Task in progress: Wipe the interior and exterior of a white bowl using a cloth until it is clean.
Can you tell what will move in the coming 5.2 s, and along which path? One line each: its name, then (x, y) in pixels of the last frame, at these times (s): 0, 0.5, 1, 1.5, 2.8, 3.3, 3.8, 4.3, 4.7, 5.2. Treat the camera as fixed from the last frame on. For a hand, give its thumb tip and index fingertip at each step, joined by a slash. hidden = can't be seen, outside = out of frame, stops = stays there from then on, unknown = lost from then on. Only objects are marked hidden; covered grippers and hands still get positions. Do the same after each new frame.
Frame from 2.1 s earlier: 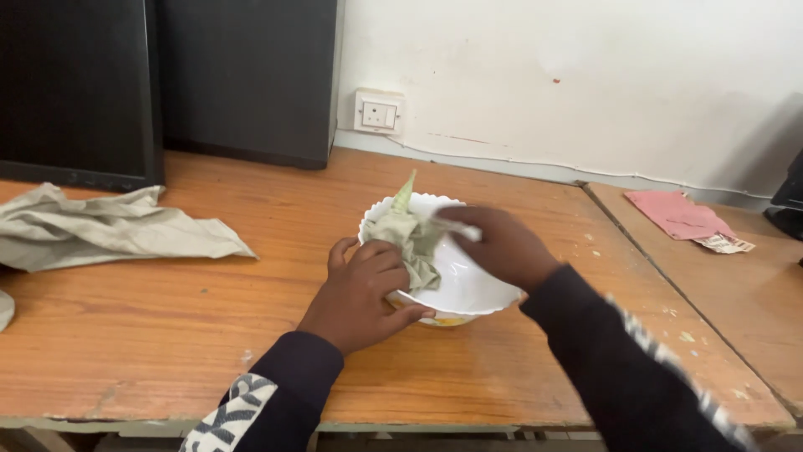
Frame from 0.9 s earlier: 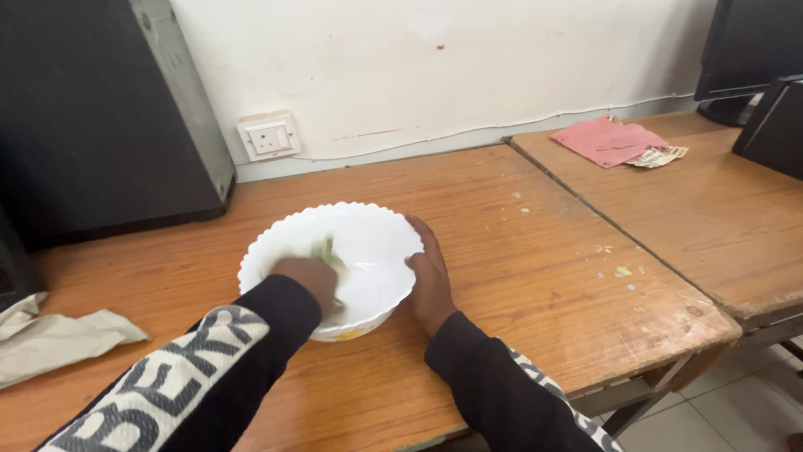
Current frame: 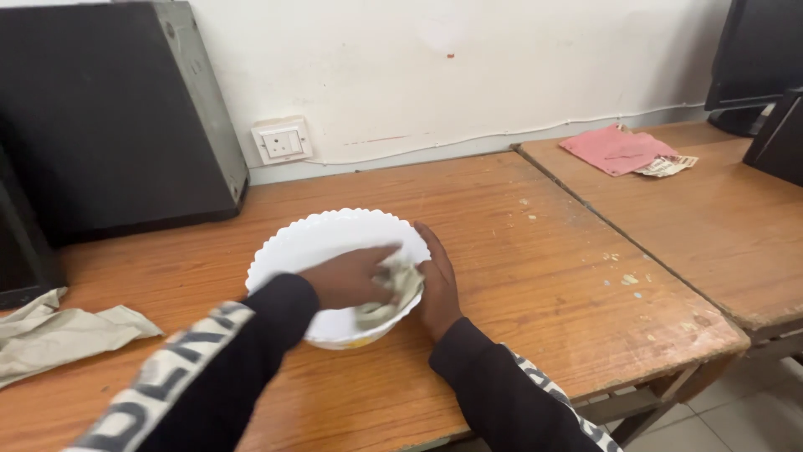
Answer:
small pale green cloth: (394, 288) (322, 307) (369, 310) (358, 316) (385, 304) (356, 306) (390, 260) (379, 253) (350, 311) (385, 300)
left hand: (393, 298)/(399, 246) (309, 307)/(333, 321) (359, 321)/(368, 309) (342, 312)/(340, 304) (375, 307)/(362, 303) (335, 317)/(367, 315) (391, 278)/(387, 252) (359, 280)/(372, 280) (334, 310)/(326, 301) (358, 316)/(376, 308)
right hand: (423, 267)/(415, 228) (429, 265)/(431, 231) (428, 263)/(428, 230) (425, 264)/(422, 236) (424, 265)/(420, 226) (423, 265)/(422, 228) (419, 265)/(417, 225) (423, 267)/(422, 229) (419, 267)/(411, 231) (423, 269)/(408, 236)

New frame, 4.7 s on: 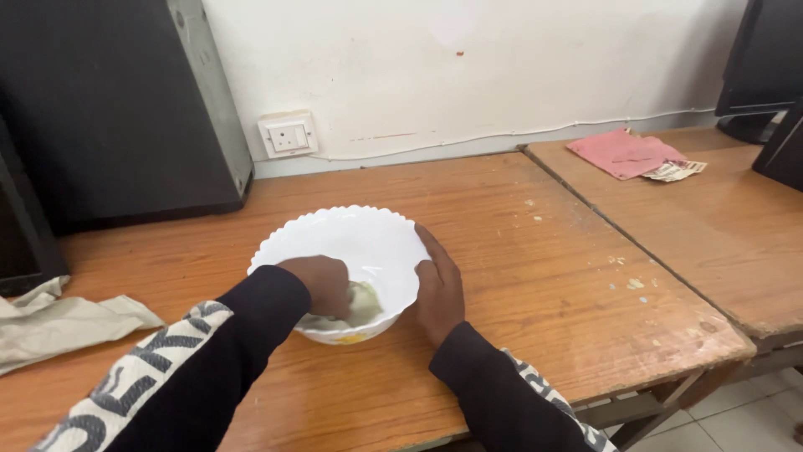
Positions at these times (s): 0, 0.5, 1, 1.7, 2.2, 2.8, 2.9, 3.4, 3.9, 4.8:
small pale green cloth: (353, 306) (388, 296) (359, 312) (377, 298) (412, 264) (344, 243) (341, 270) (374, 257) (359, 280) (401, 287)
left hand: (337, 305)/(329, 295) (361, 311)/(379, 304) (358, 315)/(341, 305) (363, 304)/(375, 277) (409, 287)/(405, 280) (337, 252)/(336, 246) (331, 263)/(328, 265) (360, 265)/(376, 262) (348, 289)/(346, 283) (398, 296)/(402, 282)
right hand: (424, 265)/(416, 227) (427, 266)/(413, 233) (425, 266)/(411, 234) (421, 265)/(411, 233) (433, 242)/(396, 239) (418, 263)/(408, 241) (422, 259)/(408, 234) (420, 260)/(404, 240) (424, 261)/(411, 235) (426, 259)/(411, 236)

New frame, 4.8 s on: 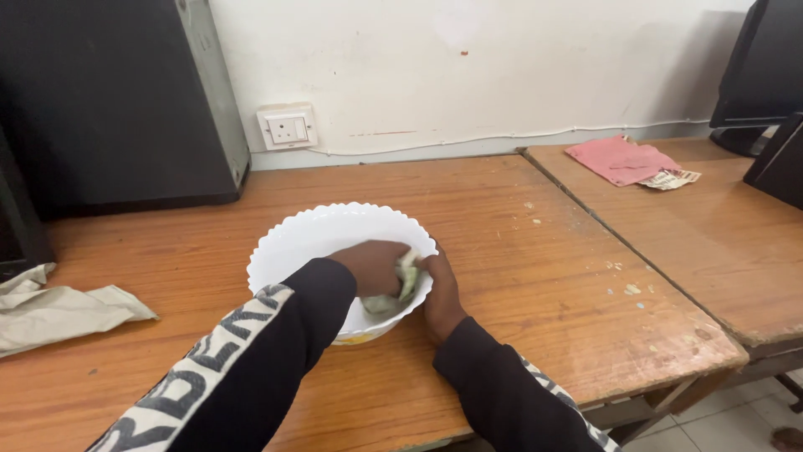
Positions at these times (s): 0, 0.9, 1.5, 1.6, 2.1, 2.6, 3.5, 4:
small pale green cloth: (398, 285) (389, 287) (365, 297) (386, 301) (365, 299) (340, 280) (349, 284) (323, 302)
left hand: (394, 293)/(398, 280) (380, 282)/(388, 253) (353, 305)/(345, 303) (379, 313)/(370, 301) (350, 304)/(353, 297) (322, 274)/(320, 266) (334, 283)/(330, 280) (315, 286)/(343, 287)

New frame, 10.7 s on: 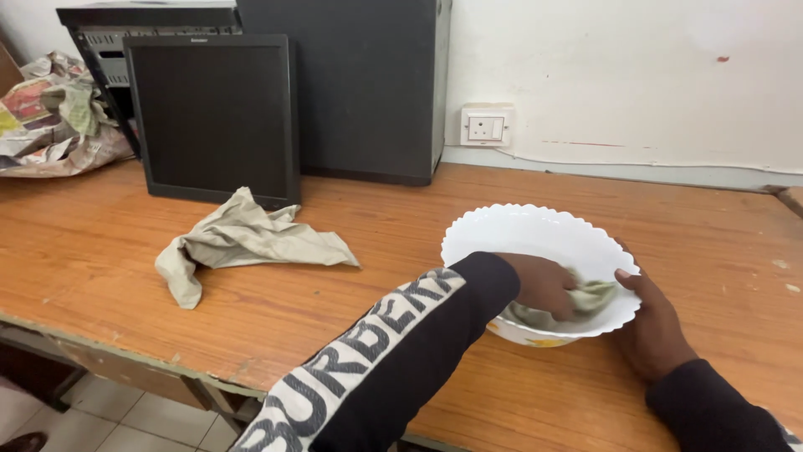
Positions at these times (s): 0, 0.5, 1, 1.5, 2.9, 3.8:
white scalloped bowl: (540, 274) (543, 279) (551, 278) (560, 275) (558, 264) (557, 269)
small pale green cloth: (580, 299) (566, 308) (553, 318) (541, 327) (498, 233) (536, 333)
left hand: (562, 317)/(558, 300) (527, 308)/(523, 304) (537, 300)/(531, 302) (532, 298)/(524, 297) (530, 265)/(518, 260) (533, 296)/(520, 301)
right hand: (622, 273)/(608, 240) (639, 282)/(634, 246) (645, 291)/(636, 248) (653, 292)/(637, 248) (639, 293)/(642, 235) (639, 293)/(640, 248)

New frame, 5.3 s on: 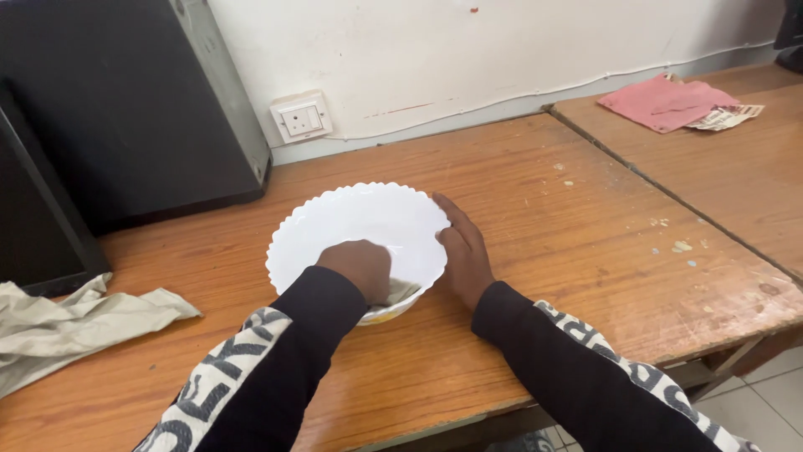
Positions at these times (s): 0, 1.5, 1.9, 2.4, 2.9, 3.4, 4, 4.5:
white scalloped bowl: (359, 252) (355, 263) (357, 257) (337, 272) (353, 266) (355, 257) stops
small pale green cloth: (397, 293) (401, 277) (410, 273) (347, 298) (347, 274) (335, 252) (337, 274) (336, 274)
left hand: (380, 277)/(372, 277) (392, 260)/(399, 253) (397, 289)/(390, 278) (247, 240)/(231, 229) (265, 251)/(288, 225) stops
right hand: (445, 234)/(435, 198) (442, 240)/(426, 203) (444, 231)/(429, 198) (352, 271)/(359, 264) (351, 281)/(369, 273) (342, 260)/(368, 258) (347, 263)/(376, 258) (351, 264)/(380, 258)

